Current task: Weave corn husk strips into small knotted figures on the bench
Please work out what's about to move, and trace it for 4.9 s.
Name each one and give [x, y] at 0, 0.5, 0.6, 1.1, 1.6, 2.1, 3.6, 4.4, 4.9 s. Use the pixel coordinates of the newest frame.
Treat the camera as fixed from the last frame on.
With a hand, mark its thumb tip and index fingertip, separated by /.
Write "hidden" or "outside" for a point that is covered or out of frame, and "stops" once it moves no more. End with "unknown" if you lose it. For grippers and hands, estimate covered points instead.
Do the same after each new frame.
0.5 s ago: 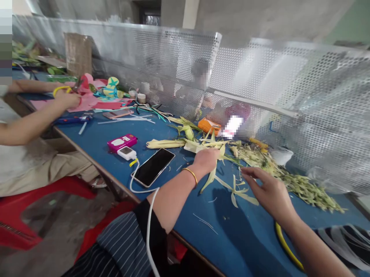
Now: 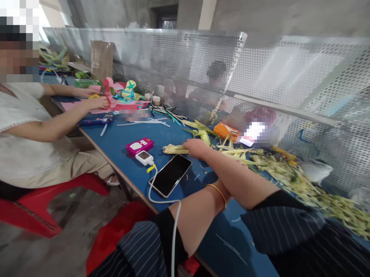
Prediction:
yellow and red scissors: outside outside outside outside outside outside [359, 242] [352, 253] [355, 248]
whole corn husk bundle: [177, 149] [228, 99] [257, 91] [300, 184] [244, 143] [223, 143] [214, 150] stops
small tapered corn husk strip: hidden hidden hidden hidden [325, 179] [279, 163] [279, 167] [285, 189] [281, 184]
right hand: [189, 151]/[185, 151] [224, 112]/[220, 109] [246, 108]/[242, 104] [322, 187]/[307, 178] [322, 181]/[320, 169] [291, 169]/[286, 174] [335, 238]/[323, 216] [323, 238]/[302, 218] [326, 231]/[309, 217]

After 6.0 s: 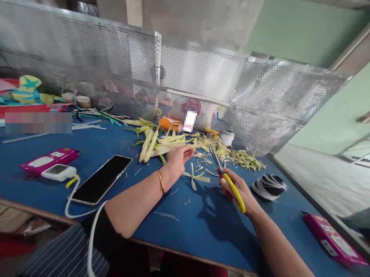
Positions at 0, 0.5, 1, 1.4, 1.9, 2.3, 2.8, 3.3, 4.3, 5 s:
yellow and red scissors: [227, 178] [230, 178] [231, 177] [226, 178] [236, 182] stops
small tapered corn husk strip: [190, 146] [197, 153] [200, 150] [200, 153] [204, 158] [205, 163] [206, 164] [205, 164] [200, 161] [197, 156]
left hand: [190, 145]/[188, 145] [200, 152]/[195, 153] [198, 149]/[195, 150] [199, 152]/[196, 153] [203, 156]/[202, 157] [204, 166]/[202, 166] [204, 169]/[200, 168] [206, 169]/[200, 169] [199, 158]/[196, 164] [199, 159]/[195, 161]
right hand: [218, 180]/[216, 172] [222, 173]/[218, 171] [221, 172]/[224, 170] [221, 155]/[217, 158] [210, 157]/[211, 162] [208, 157]/[213, 168] [209, 154]/[215, 166] [206, 157]/[209, 166] [193, 169]/[199, 171] [197, 163]/[201, 165]

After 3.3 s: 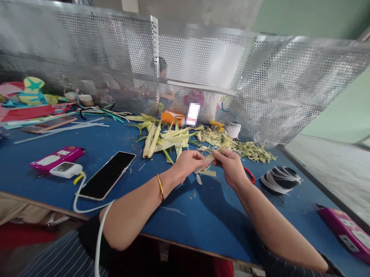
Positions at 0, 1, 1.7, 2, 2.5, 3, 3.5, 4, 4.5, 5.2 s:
small tapered corn husk strip: [209, 157] [204, 154] [201, 149] [201, 150] [199, 150] [199, 151] [196, 149] [196, 147] [199, 150] [202, 143]
left hand: [211, 163]/[205, 163] [203, 151]/[200, 158] [203, 152]/[199, 155] [203, 151]/[199, 155] [203, 154]/[201, 156] [197, 147]/[201, 153] [195, 145]/[198, 152] [197, 147]/[197, 150] [204, 153]/[201, 156] [206, 153]/[203, 155]
right hand: [211, 150]/[214, 159] [197, 163]/[204, 165] [202, 157]/[205, 158] [207, 154]/[209, 160] [204, 156]/[208, 159] [209, 156]/[201, 151] [207, 160]/[199, 154] [217, 156]/[207, 154] [204, 161]/[202, 162] [208, 157]/[205, 161]

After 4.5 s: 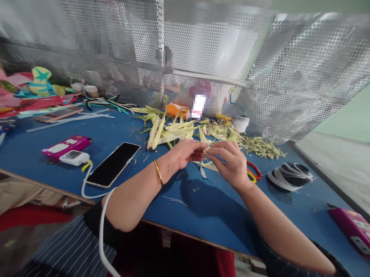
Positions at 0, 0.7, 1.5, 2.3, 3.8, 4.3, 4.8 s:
small tapered corn husk strip: [204, 142] [208, 136] [215, 138] [213, 136] stops
left hand: [208, 145]/[206, 149] [211, 146]/[208, 148] [217, 155]/[213, 150] [211, 149]/[208, 149] stops
right hand: [209, 154]/[206, 154] [213, 149]/[210, 154] [215, 151]/[219, 146] [213, 148]/[217, 147] [216, 148]/[212, 152] [215, 150]/[211, 151] [216, 148]/[215, 152]

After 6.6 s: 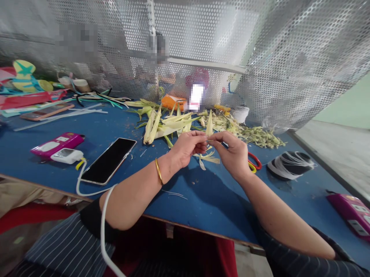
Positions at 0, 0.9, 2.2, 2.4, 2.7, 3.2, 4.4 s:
right hand: [212, 140]/[209, 142] [215, 139]/[215, 141] [212, 138]/[214, 144] [213, 138]/[214, 137] [213, 142]/[209, 143] [214, 139]/[213, 143] [213, 139]/[223, 138]

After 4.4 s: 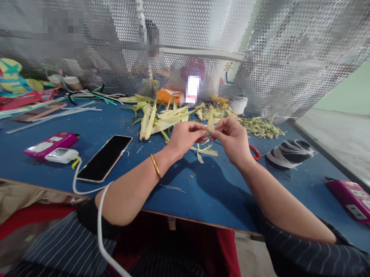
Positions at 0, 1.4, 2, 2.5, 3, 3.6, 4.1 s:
right hand: [209, 131]/[219, 129] [210, 131]/[215, 131] [209, 131]/[212, 131] [211, 130]/[211, 133] [211, 130]/[214, 132] [210, 132]/[209, 131] [211, 131]/[212, 134]

